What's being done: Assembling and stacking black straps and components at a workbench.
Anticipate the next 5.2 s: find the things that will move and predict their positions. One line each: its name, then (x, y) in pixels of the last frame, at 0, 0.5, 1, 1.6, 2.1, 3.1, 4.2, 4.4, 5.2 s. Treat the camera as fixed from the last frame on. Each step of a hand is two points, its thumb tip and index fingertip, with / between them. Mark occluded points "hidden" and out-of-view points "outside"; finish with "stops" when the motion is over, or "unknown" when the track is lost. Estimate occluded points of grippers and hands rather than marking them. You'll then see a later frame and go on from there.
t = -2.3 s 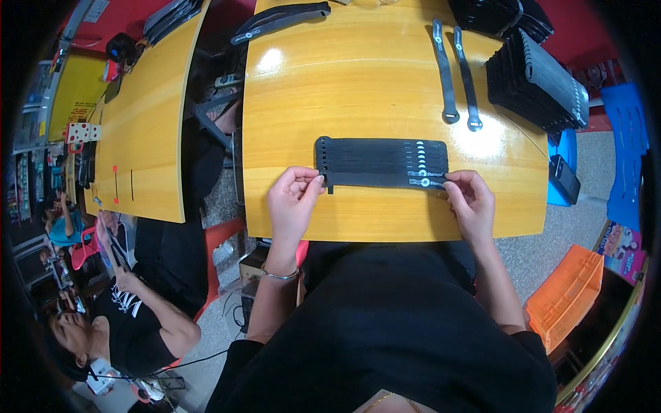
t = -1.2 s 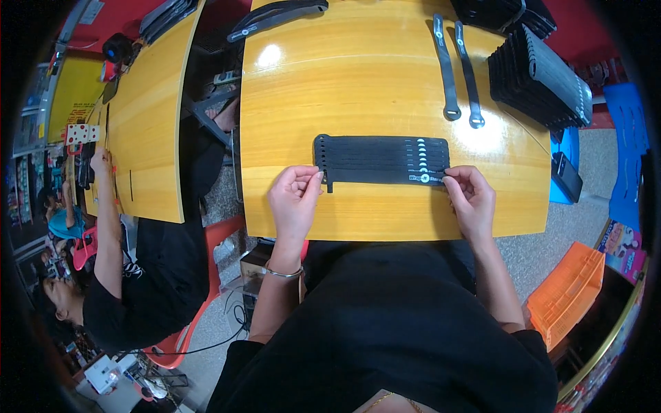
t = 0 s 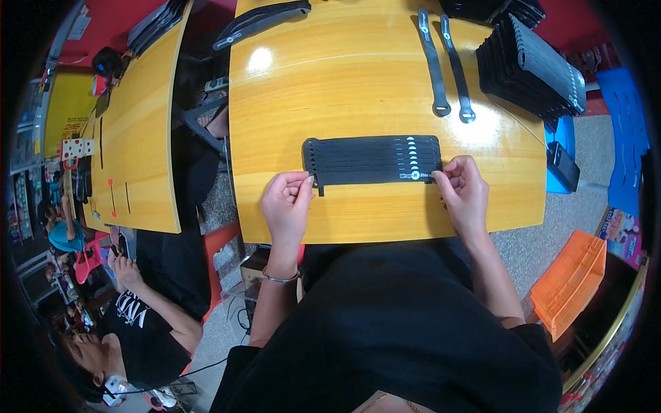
black strap with white logo: (434, 61) (434, 61) (434, 61) (434, 61) (410, 60) (376, 191) (373, 182) stops
left hand: (312, 177)/(309, 175) (312, 178)/(309, 175) (312, 183)/(307, 177) (394, 218)/(394, 169) (399, 194)/(375, 140) (315, 192)/(316, 185) (313, 182)/(310, 177) stops
right hand: (439, 171)/(451, 169) (437, 171)/(451, 167) (443, 176)/(448, 170) (452, 120)/(457, 109) (407, 79)/(407, 67) (443, 188)/(440, 174) (440, 176)/(445, 171) stops

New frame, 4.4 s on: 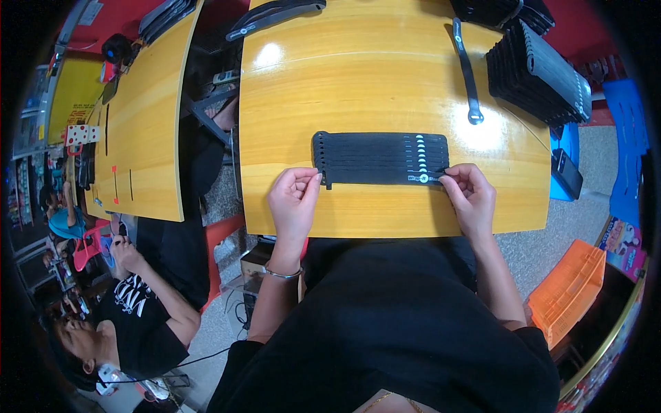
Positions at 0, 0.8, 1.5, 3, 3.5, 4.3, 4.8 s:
black strap with white logo: (467, 70) (467, 70) (467, 70) (449, 73) (428, 208) (387, 200) (382, 189)
left hand: (320, 176)/(318, 171) (318, 175)/(315, 172) (318, 176)/(316, 171) (313, 179)/(306, 168) (357, 201)/(367, 189) (321, 205)/(324, 195) (319, 184)/(315, 177)
right hand: (447, 176)/(451, 172) (442, 175)/(453, 169) (441, 174)/(454, 168) (458, 78)/(464, 64) (403, 193)/(416, 186) (452, 197)/(452, 190) (450, 188)/(457, 183)

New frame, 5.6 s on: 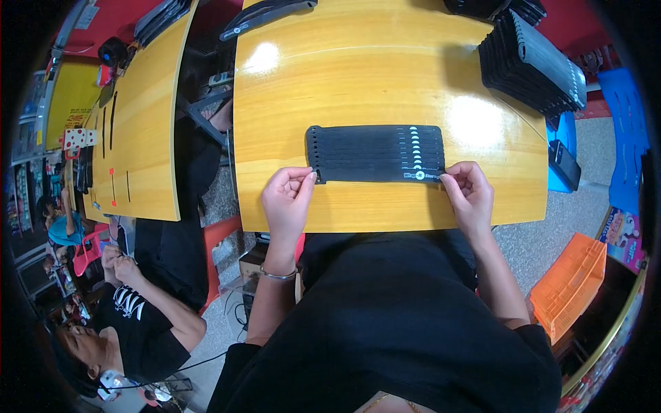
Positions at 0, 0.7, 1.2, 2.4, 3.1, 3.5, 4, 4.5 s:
right hand: (446, 174)/(452, 170) (446, 173)/(451, 170) (446, 172)/(451, 171) (444, 171)/(450, 169) (443, 171)/(452, 167) (443, 171)/(455, 162) (442, 171)/(459, 157) (446, 174)/(458, 158)

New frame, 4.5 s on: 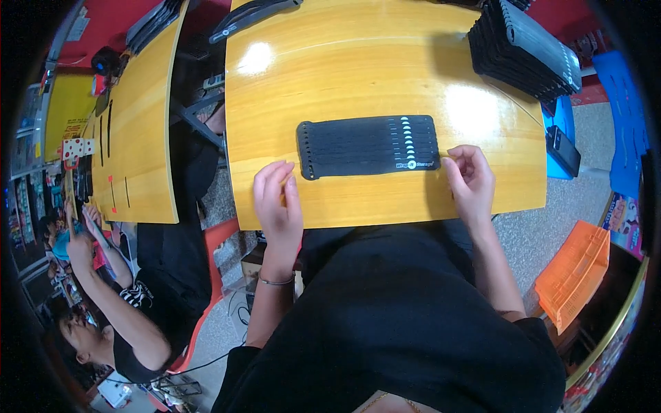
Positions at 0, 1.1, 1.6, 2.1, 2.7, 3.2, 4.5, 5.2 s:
sheet of overlapping black straps: (368, 146) (368, 146) (368, 146) (370, 143) (365, 147) (358, 234) (371, 77) (440, 50)
left hand: (297, 176)/(295, 165) (361, 153)/(351, 115) (359, 154)/(342, 111) (361, 149)/(333, 106) (358, 146)/(326, 104) (246, 162)/(271, 100) (327, 60)/(317, 62) (357, 68)/(341, 43)
right hand: (440, 164)/(452, 147) (358, 161)/(358, 111) (396, 149)/(404, 104) (427, 113)/(439, 117) (410, 121)/(428, 118) (414, 228)/(439, 230) (371, 93)/(373, 48) (524, 83)/(527, 61)

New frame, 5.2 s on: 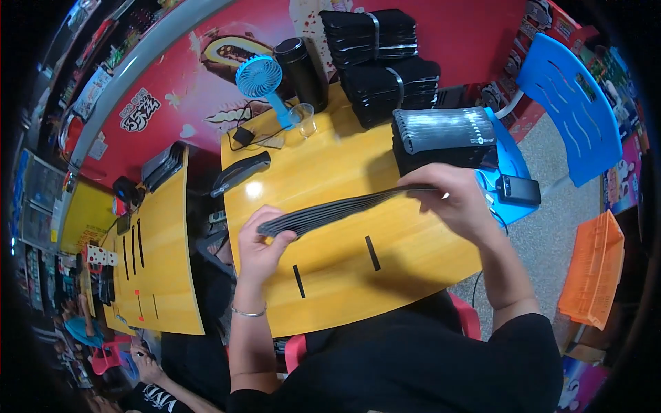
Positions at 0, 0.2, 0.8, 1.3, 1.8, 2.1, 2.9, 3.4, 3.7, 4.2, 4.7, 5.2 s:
sheet of overlapping black straps: (339, 210) (406, 179) (455, 123) (449, 122) (451, 113) (398, 177) (310, 227) (313, 223) (306, 223) (314, 221) (319, 220) (318, 227)
small brown cardboard strip: (271, 142) (271, 142) (271, 142) (271, 142) (271, 142) (271, 142) (265, 141) (285, 152) (309, 159) (305, 228) (310, 229) (308, 235)
left hand: (301, 231)/(291, 214) (360, 218)/(352, 173) (411, 131)/(407, 108) (410, 127)/(406, 105) (398, 135)/(389, 104) (334, 216)/(325, 173) (288, 233)/(289, 228) (288, 232)/(290, 228) (276, 235)/(276, 227) (282, 233)/(291, 213) (293, 233)/(299, 212) (289, 233)/(302, 212)
right hand: (412, 194)/(407, 179) (467, 180)/(468, 158) (501, 133)/(505, 106) (495, 130)/(495, 103) (497, 146)/(504, 99) (469, 177)/(461, 157) (283, 146)/(282, 142) (298, 147)/(300, 145) (325, 161)/(322, 153) (326, 229)/(307, 207) (330, 233)/(312, 204) (329, 245)/(308, 203)

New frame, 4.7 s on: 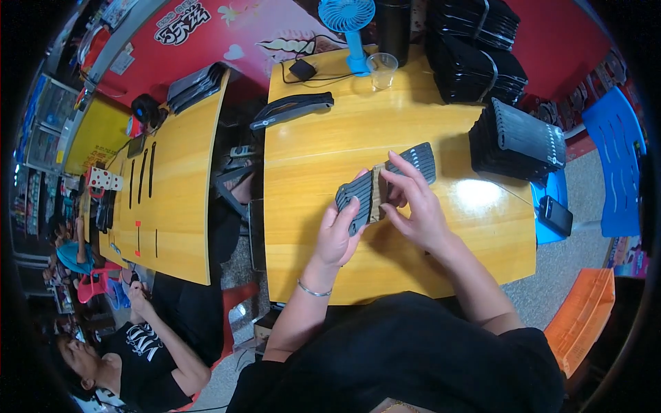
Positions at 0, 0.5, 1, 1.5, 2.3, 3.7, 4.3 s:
sheet of overlapping black straps: (386, 186) (387, 194) (387, 191) (394, 194) (411, 204) (420, 212) (429, 208)
small brown cardboard strip: (378, 194) (379, 201) (384, 199) (399, 208) (423, 211) (430, 212) (438, 213)
left hand: (356, 194)/(362, 170) (354, 193)/(370, 172) (350, 187)/(370, 171) (359, 188)/(378, 174) (384, 209)/(401, 182) (397, 218)/(411, 177) (410, 230)/(419, 182)
right hand: (393, 203)/(388, 166) (391, 216)/(387, 165) (393, 225)/(381, 165) (391, 242)/(379, 170) (405, 233)/(407, 165) (422, 232)/(418, 186) (424, 224)/(431, 188)

